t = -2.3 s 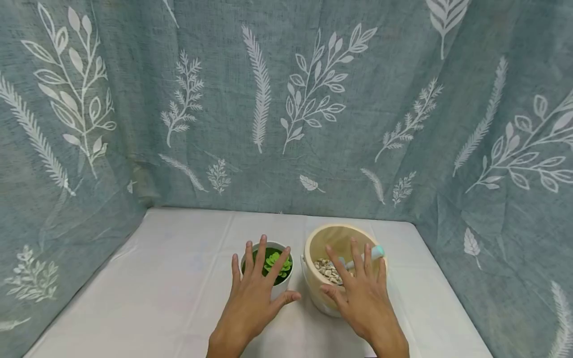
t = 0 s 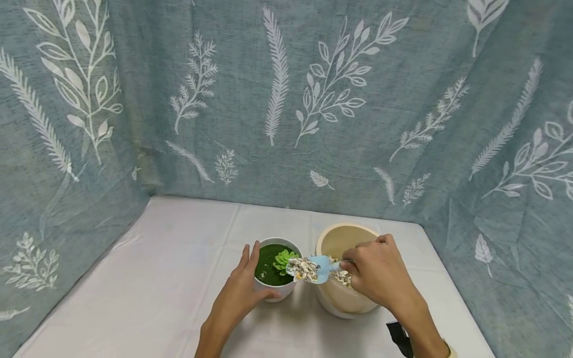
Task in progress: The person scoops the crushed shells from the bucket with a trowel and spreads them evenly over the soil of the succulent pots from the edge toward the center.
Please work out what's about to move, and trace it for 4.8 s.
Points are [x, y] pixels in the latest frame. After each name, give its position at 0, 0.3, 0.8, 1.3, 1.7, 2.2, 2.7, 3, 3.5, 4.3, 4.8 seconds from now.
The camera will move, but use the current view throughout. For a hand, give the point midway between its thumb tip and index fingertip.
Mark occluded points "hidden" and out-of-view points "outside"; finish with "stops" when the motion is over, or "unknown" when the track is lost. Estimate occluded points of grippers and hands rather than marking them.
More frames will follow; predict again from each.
light blue trowel: [325, 266] [309, 275] [304, 274] [306, 275] [315, 276] [366, 252] [364, 262] [364, 267] [361, 265] [359, 267] [380, 265]
left hand: [258, 263] [256, 264] [256, 265] [256, 266] [256, 265] [275, 261] [332, 274] stops
right hand: [331, 265] [316, 272] [307, 262] [309, 255] [323, 260] [372, 250] [359, 247] [358, 251] [359, 257] [359, 258] [382, 259]

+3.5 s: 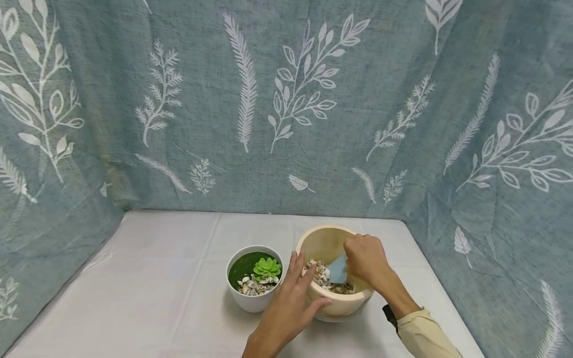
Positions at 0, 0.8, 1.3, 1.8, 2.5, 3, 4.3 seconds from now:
light blue trowel: [339, 267] [337, 269] [356, 265] [331, 263] [262, 268] [254, 256] [347, 263]
left hand: [311, 278] [311, 278] [309, 278] [262, 269] [227, 269] [227, 270] [293, 268]
right hand: [338, 259] [338, 260] [359, 259] [336, 257] [261, 261] [259, 252] [345, 256]

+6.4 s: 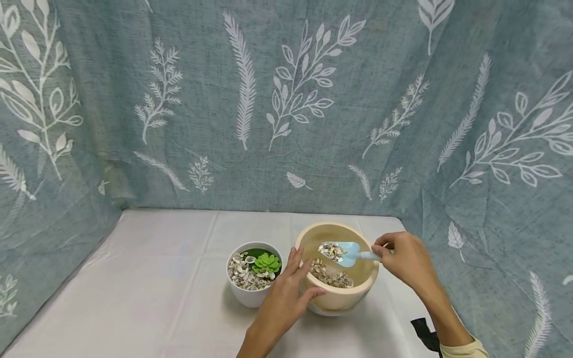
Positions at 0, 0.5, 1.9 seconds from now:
light blue trowel: [352, 254] [325, 249] [299, 229]
left hand: [307, 270] [276, 257] [235, 265]
right hand: [359, 247] [332, 240] [305, 224]

